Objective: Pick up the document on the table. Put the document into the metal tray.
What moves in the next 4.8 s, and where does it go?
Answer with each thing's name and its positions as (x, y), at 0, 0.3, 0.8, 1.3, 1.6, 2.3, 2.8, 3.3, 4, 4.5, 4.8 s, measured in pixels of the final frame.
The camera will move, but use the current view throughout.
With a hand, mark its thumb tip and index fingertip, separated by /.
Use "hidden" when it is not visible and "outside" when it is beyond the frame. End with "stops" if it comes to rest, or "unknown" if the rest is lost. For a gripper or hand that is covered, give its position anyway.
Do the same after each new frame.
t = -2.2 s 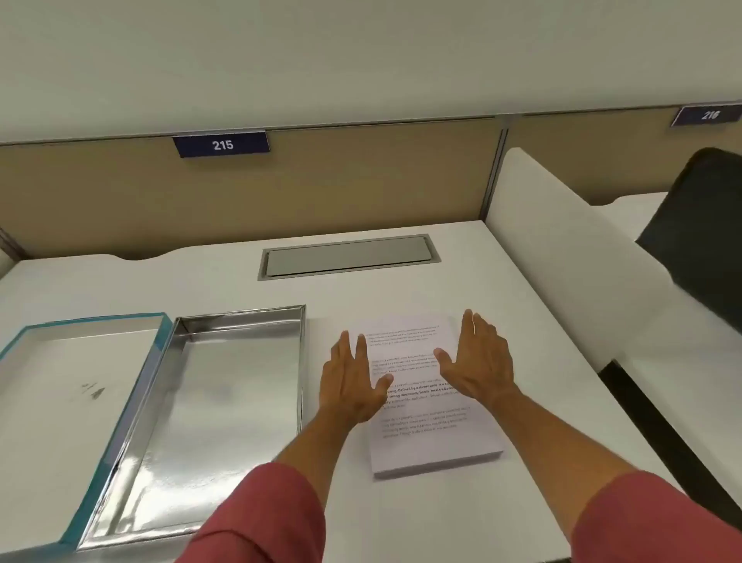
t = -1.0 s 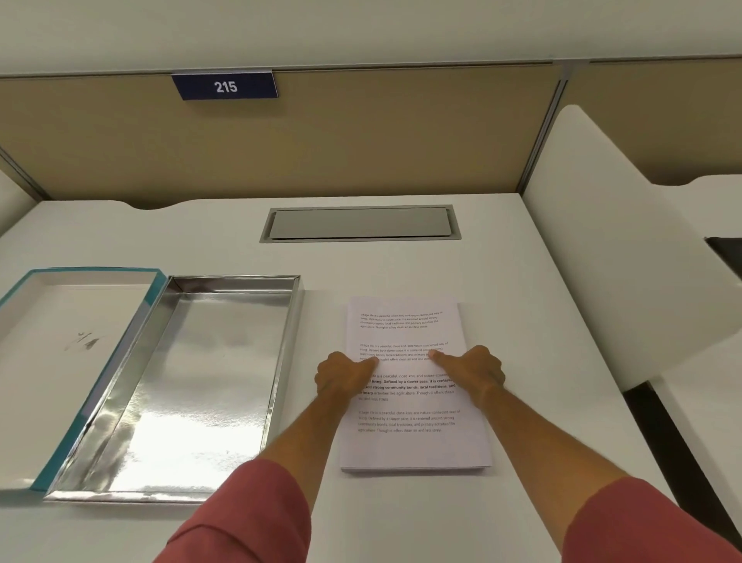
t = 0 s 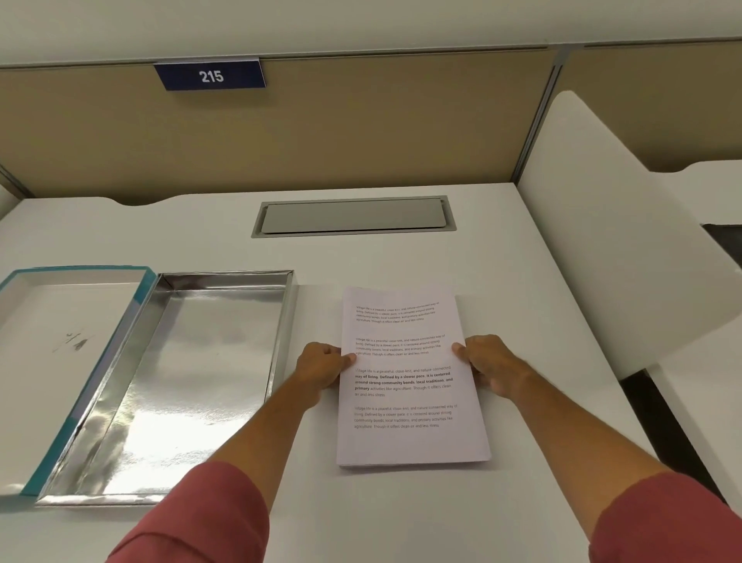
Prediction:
stack of printed white paper: (407, 369) (404, 345) (402, 302) (404, 301) (403, 299) (401, 296) (395, 292) (316, 287) (167, 352) (169, 377) (180, 377)
left hand: (354, 358)/(350, 361) (347, 335)/(344, 332) (336, 308)/(332, 296) (350, 287)/(341, 265) (337, 290)/(336, 275) (336, 298)/(331, 285) (324, 287)/(320, 280) (238, 277)/(233, 271) (132, 332)/(118, 330) (146, 354)/(133, 356) (150, 356)/(141, 351)
right hand: (453, 348)/(458, 355) (458, 321)/(454, 321) (465, 301)/(465, 294) (448, 286)/(460, 262) (465, 287)/(464, 271) (465, 299)/(465, 284) (463, 283)/(461, 273) (388, 260)/(383, 251) (254, 325)/(249, 326) (239, 346)/(238, 347) (244, 352)/(247, 350)

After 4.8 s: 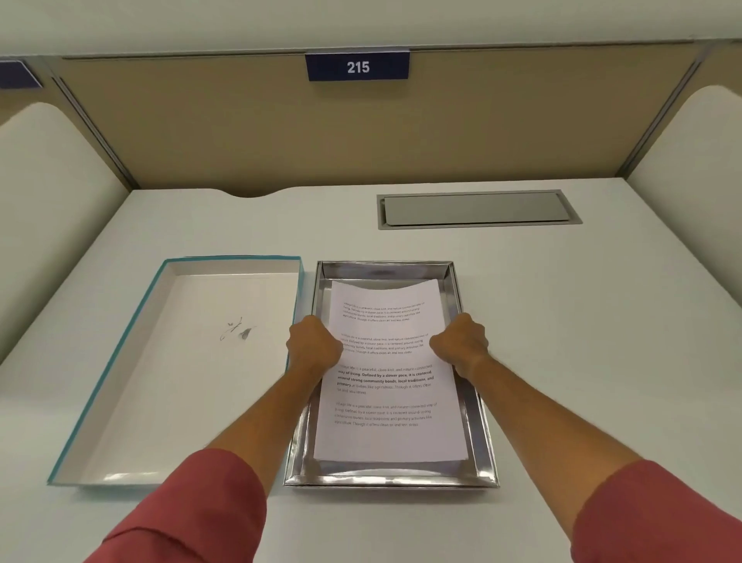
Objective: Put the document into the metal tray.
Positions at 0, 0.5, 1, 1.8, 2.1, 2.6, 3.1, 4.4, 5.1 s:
left hand: (338, 344)/(325, 339) (337, 343)/(329, 342) (333, 338)/(331, 339) (364, 470)/(336, 375) (353, 466)/(336, 376) (355, 461)/(333, 374) (369, 455)/(333, 368) (352, 331)/(336, 298) (366, 339)/(345, 305)
right hand: (437, 340)/(444, 338) (435, 351)/(439, 345) (433, 350)/(438, 352) (425, 473)/(427, 373) (430, 467)/(427, 373) (430, 460)/(430, 369) (424, 449)/(440, 364) (412, 306)/(421, 283) (404, 309)/(424, 277)

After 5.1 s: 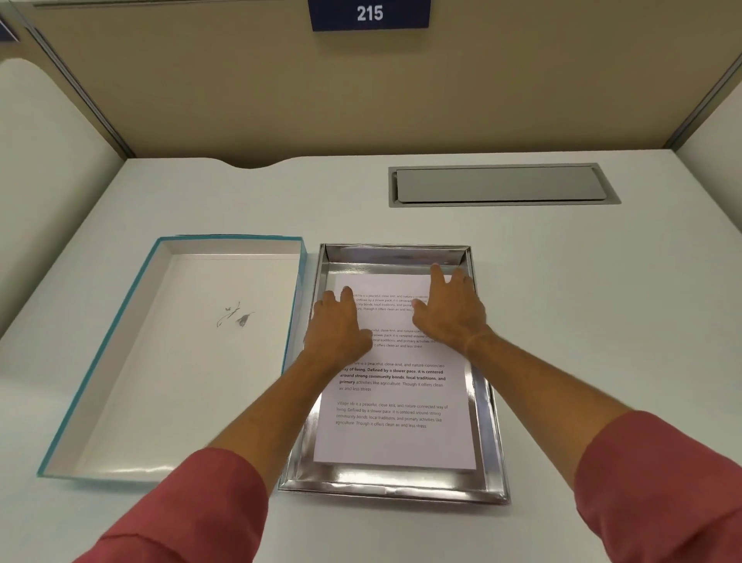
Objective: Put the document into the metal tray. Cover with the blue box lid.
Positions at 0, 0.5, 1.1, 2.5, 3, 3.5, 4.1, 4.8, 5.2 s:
blue and white box lid: (198, 347) (198, 347) (200, 351) (211, 230) (298, 268) (377, 326) (402, 343) (396, 344) (396, 347)
left hand: (371, 333)/(349, 294) (369, 360)/(321, 300) (297, 354)/(277, 338) outside/(12, 122) (139, 255)/(140, 244) (265, 290)/(261, 305) (306, 333)/(294, 332) stops
right hand: (414, 301)/(438, 264) (366, 345)/(392, 285) (316, 363)/(348, 303) (307, 284)/(297, 296) (400, 288)/(390, 290) (491, 317)/(488, 319) (497, 327)/(504, 332) (484, 334)/(495, 336) (482, 341)/(492, 338)

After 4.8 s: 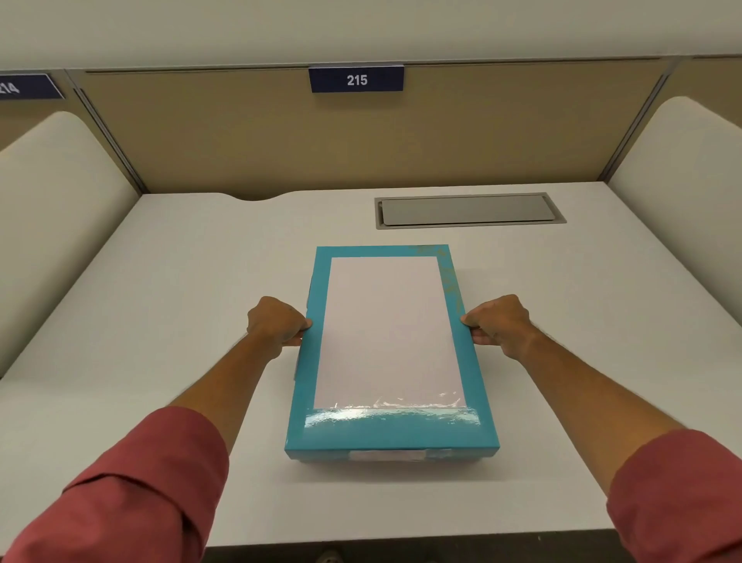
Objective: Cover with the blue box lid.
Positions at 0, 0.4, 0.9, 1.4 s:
left hand: (312, 319)/(301, 322) (314, 323)/(301, 325) (315, 328)/(303, 330) (326, 316)/(312, 295)
right hand: (459, 318)/(468, 320) (458, 325)/(466, 324) (454, 327)/(463, 328) (441, 308)/(460, 299)

